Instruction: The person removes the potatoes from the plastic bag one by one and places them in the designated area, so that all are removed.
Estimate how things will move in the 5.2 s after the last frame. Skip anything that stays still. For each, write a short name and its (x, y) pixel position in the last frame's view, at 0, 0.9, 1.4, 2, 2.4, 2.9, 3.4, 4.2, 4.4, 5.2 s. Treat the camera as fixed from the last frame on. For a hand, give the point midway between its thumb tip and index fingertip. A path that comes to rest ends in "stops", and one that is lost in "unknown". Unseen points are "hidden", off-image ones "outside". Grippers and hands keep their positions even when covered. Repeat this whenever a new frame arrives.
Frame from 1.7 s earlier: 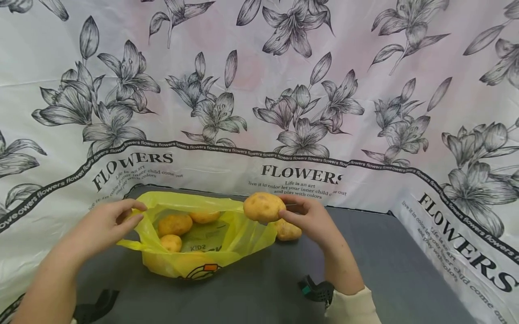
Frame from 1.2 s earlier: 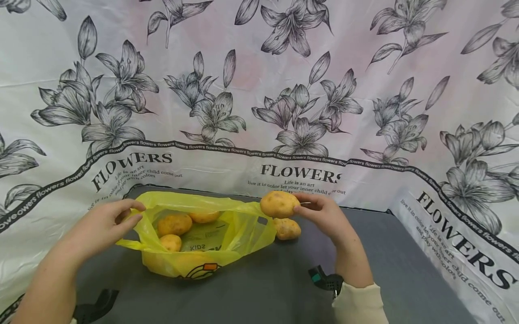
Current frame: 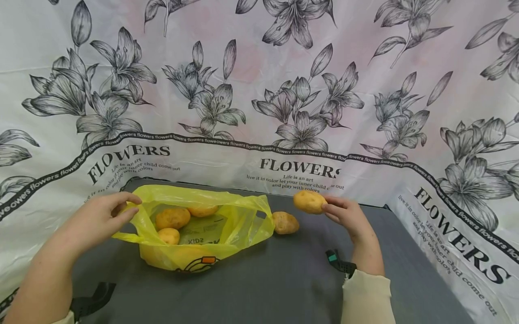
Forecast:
yellow potato: (310, 202) (317, 219) (316, 223) stops
right hand: (325, 200) (332, 218) (330, 221) (329, 223) (328, 224) (332, 216) (334, 204) (301, 198) (293, 199) (262, 205)

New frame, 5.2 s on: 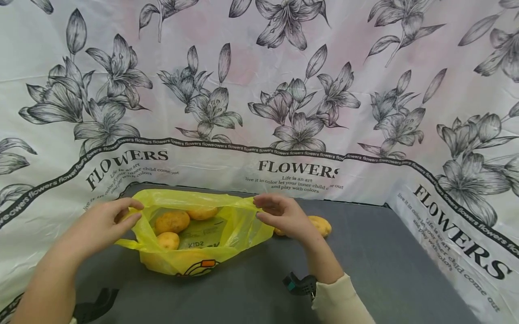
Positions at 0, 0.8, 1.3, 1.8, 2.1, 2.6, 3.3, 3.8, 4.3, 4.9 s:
yellow potato: (189, 260) (189, 260) (189, 260) (189, 260) (189, 260) (189, 261) (188, 263) (191, 260) (198, 246) (203, 238)
right hand: (260, 207) (227, 230) (214, 236) (207, 246) (206, 250) (203, 259) (201, 261) (203, 257) (213, 240) (218, 234)

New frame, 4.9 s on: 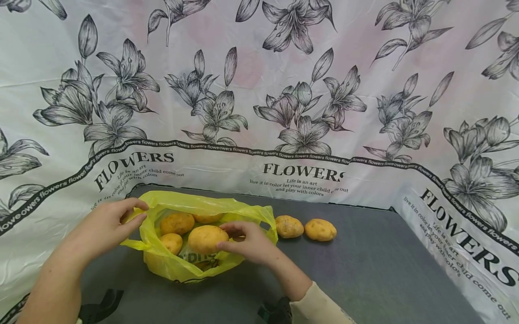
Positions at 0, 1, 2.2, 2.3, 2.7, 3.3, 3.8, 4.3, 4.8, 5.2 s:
yellow potato: (208, 239) (219, 226) (241, 214) (244, 212) (252, 208) (260, 216) (281, 225) (291, 225) (295, 226) (295, 233)
right hand: (223, 236) (235, 223) (258, 212) (261, 210) (268, 207) (276, 213) (296, 223) (306, 223) (311, 224) (309, 230)

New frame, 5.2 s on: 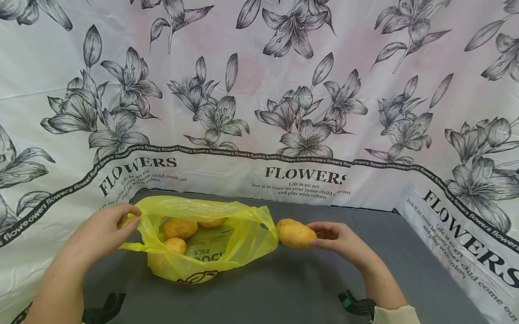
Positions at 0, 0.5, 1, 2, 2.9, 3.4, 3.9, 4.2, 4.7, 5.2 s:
yellow potato: (298, 236) (291, 244) (290, 246) (291, 250) (290, 249) (294, 251) stops
right hand: (311, 233) (305, 241) (304, 244) (304, 250) (305, 249) (308, 244) (303, 237) (296, 231) (283, 226) (258, 222)

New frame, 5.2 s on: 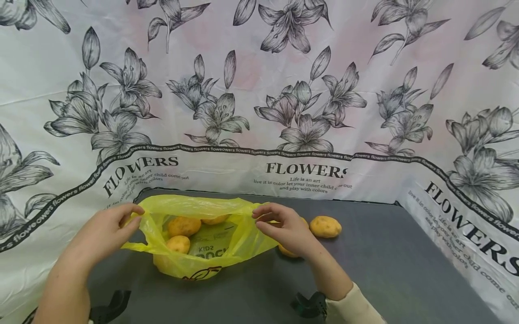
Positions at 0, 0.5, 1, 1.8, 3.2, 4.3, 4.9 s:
right hand: (259, 218) (243, 216) (230, 213) (209, 222) (189, 247) (189, 253) (187, 252)

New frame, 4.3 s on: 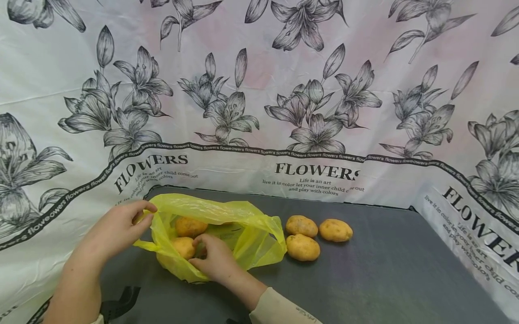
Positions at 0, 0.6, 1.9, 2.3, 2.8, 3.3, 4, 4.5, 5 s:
yellow potato with brown spots: (184, 248) (184, 249) (193, 248) (204, 243) (213, 246) (228, 241) (261, 236) (294, 229) (317, 224)
right hand: (196, 251) (194, 250) (203, 246) (218, 240) (229, 242) (246, 238) (279, 233) (310, 227) (332, 219)

